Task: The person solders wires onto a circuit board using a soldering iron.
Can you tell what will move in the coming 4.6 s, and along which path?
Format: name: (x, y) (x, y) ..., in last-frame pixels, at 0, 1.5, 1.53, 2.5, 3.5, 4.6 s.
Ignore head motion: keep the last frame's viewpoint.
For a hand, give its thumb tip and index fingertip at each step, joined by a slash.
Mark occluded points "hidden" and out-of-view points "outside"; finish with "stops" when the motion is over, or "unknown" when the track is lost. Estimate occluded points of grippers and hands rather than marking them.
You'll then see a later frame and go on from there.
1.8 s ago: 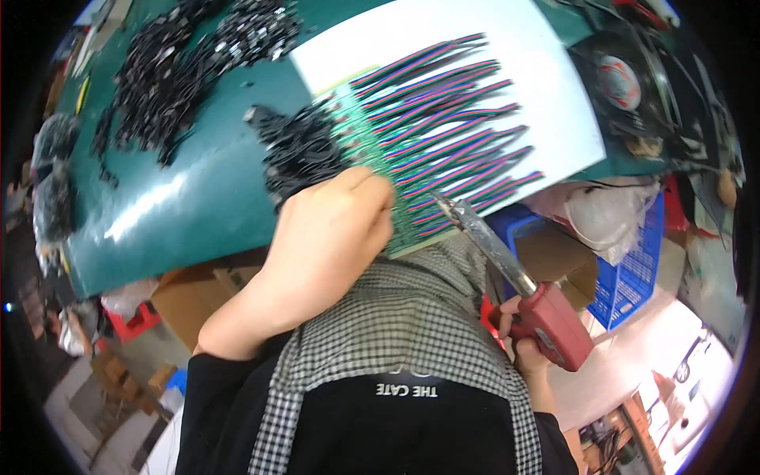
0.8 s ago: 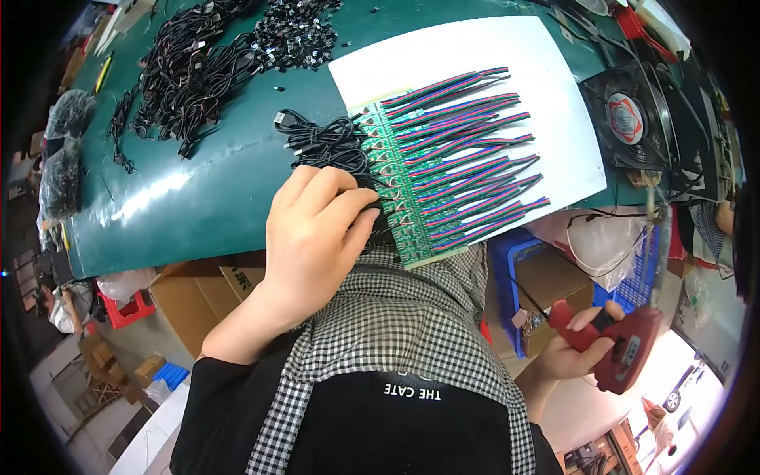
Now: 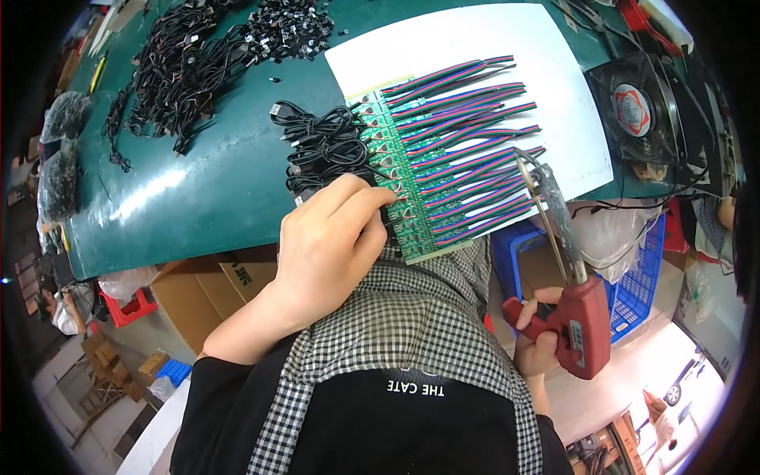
red soldering gun: (579, 306) (531, 309) (532, 310) (571, 286) (576, 281) (540, 250)
coiled black USB cable: (385, 223) hidden hidden (338, 228) stops
coiled black USB cable: hidden hidden hidden hidden (276, 111) (400, 288)
left hand: (380, 213)/(387, 200) (389, 210)/(391, 201) (389, 210)/(391, 201) (342, 152)/(338, 143) (249, 141)/(267, 92) (424, 293)/(424, 279)
right hand: (545, 345)/(552, 285) (491, 350)/(506, 299) (495, 350)/(507, 299) (552, 332)/(546, 277) (553, 326)/(556, 268) (457, 292)/(498, 240)

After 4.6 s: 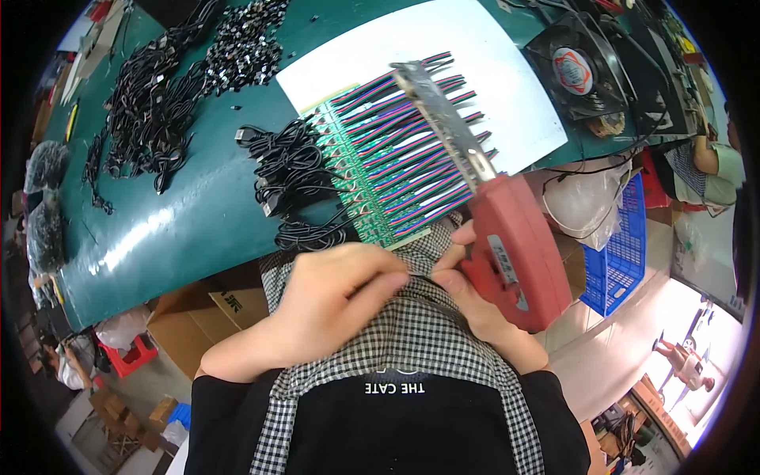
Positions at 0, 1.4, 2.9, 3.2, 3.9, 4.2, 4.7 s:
red soldering gun: (503, 220) (508, 297) (524, 283) (523, 284) (525, 286) stops
coiled black USB cable: (374, 280) (358, 233) (336, 237) (336, 237) (348, 227) (350, 222) (359, 224)
left hand: (397, 280)/(394, 266) (363, 224)/(358, 220) (363, 227)/(363, 216) stops
right hand: (431, 276)/(461, 220) (479, 337)/(489, 287) (502, 330)/(506, 266) (507, 326)/(499, 275) (503, 334)/(505, 269) (504, 335)/(503, 271) (506, 336)/(499, 276)

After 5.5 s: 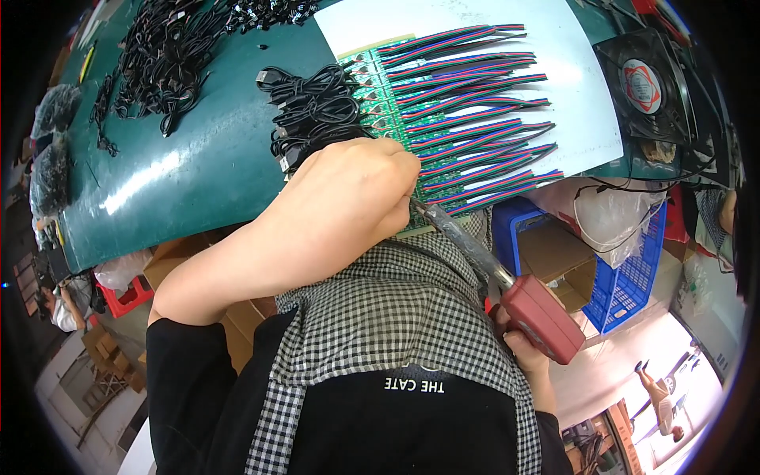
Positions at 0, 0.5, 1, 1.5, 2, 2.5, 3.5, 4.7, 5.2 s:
red soldering gun: (530, 303) (536, 306) (540, 306) (634, 320) (681, 273) (674, 326) (623, 276) (537, 207) (547, 314)
coiled black USB cable: hidden hidden hidden hidden hidden hidden (349, 217) (402, 257) (383, 219)
left hand: (392, 199)/(392, 185) (393, 197)/(391, 186) (391, 196)/(389, 184) (380, 197)/(379, 188) (390, 204)/(395, 197) (365, 200)/(376, 179) (402, 237)/(407, 223) (441, 265)/(446, 252) (393, 211)/(384, 208)
right hand: (490, 343)/(509, 286) (495, 343)/(513, 292) (498, 343)/(517, 293) (615, 349)/(621, 294) (671, 264)/(680, 254) (667, 314)/(674, 294) (551, 275)/(583, 249) (462, 261)/(519, 171) (491, 337)/(506, 304)

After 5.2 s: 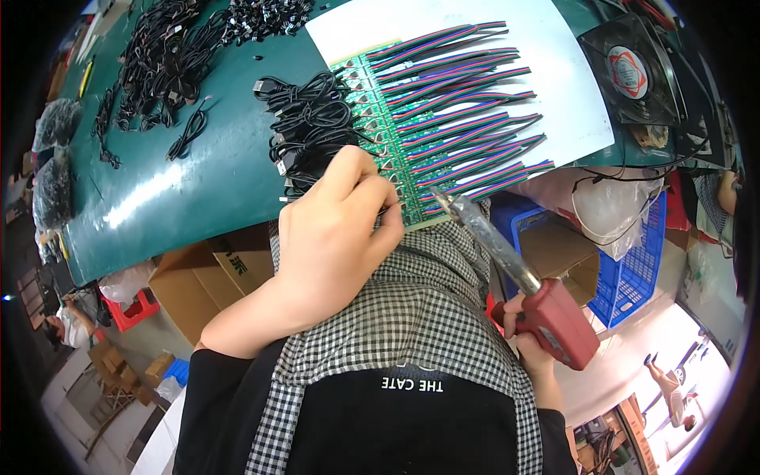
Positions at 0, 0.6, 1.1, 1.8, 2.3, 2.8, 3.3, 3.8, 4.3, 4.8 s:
red soldering gun: (549, 306) (526, 303) (530, 304) (539, 305) (528, 306) (542, 302) (563, 287) (570, 285) (528, 236) (565, 215)
coiled black USB cable: (380, 218) (385, 212) (385, 210) (376, 219) (385, 220) (358, 211) (330, 202) stops
coiled black USB cable: (188, 133) (188, 133) (188, 133) (188, 133) (188, 133) (188, 133) (188, 133) (187, 113) (434, 266) (424, 273)
left hand: (389, 210)/(380, 207) (389, 204)/(379, 203) (389, 203)/(379, 202) (386, 214)/(393, 203) (388, 214)/(390, 205) (391, 213)/(393, 206) (290, 121)/(286, 99) (208, 90)/(209, 84) (454, 273)/(451, 264) (468, 290)/(461, 289)
right hand: (494, 333)/(508, 298) (490, 339)/(510, 283) (490, 341)/(505, 296) (496, 342)/(512, 292) (494, 342)/(509, 288) (492, 330)/(508, 291) (541, 324)/(531, 282) (541, 324)/(538, 278) (445, 286)/(492, 212) (496, 276)/(509, 228)

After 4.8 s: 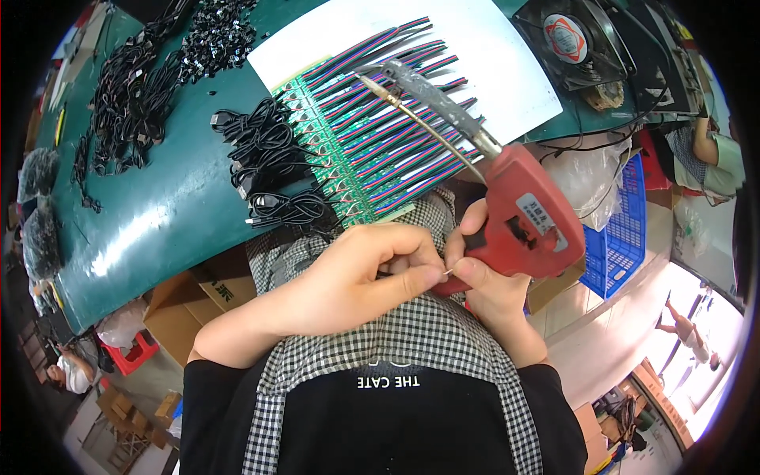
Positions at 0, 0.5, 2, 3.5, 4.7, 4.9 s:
red soldering gun: (518, 190) (505, 198) (513, 285) (523, 293) (540, 277) (550, 262)
coiled black USB cable: (387, 271) (377, 258) (342, 237) (342, 240) hidden hidden
left hand: (434, 280)/(428, 281) (421, 258)/(417, 258) (349, 227)/(346, 221) (352, 233)/(353, 223) (348, 232)/(350, 226) (347, 230)/(348, 227)
right hand: (457, 262)/(465, 213) (432, 261)/(450, 212) (487, 327)/(484, 274) (500, 335)/(491, 281) (522, 331)/(503, 272) (525, 313)/(512, 247)

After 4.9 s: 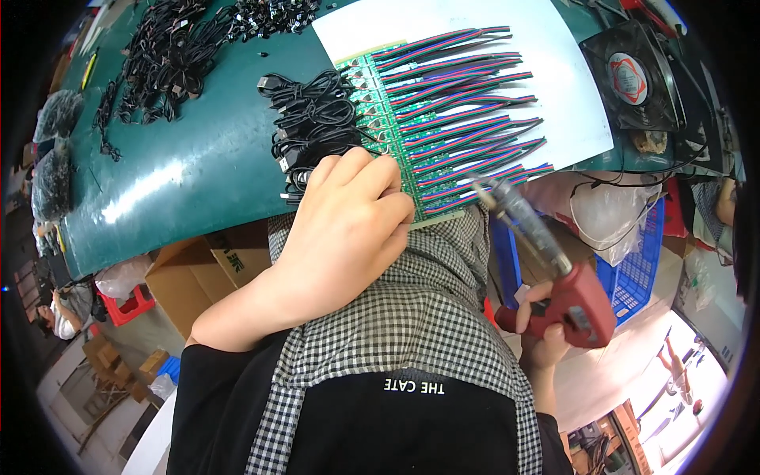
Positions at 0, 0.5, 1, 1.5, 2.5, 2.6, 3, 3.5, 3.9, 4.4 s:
red soldering gun: (577, 291) (517, 37) (457, 42) (446, 44) (444, 45) (452, 44) (530, 36) (539, 43) (574, 50) (572, 62)
green circuit board panel with ribbon wires: (394, 137) (400, 147) (401, 150) (391, 153) (396, 146) (392, 145) (379, 151) (403, 150) (365, 151) (367, 138)
left hand: (392, 224)/(395, 222) (379, 177)/(362, 104) (395, 202)/(363, 113) unknown
right hand: (547, 337)/(542, 269) (551, 51)/(479, 22) (485, 47)/(433, 31) (455, 57)/(422, 37) (455, 54)/(415, 36) (466, 51)/(421, 33) (564, 58)/(496, 20) (568, 62)/(509, 21) (611, 79)/(535, 19) (609, 89)/(540, 29)

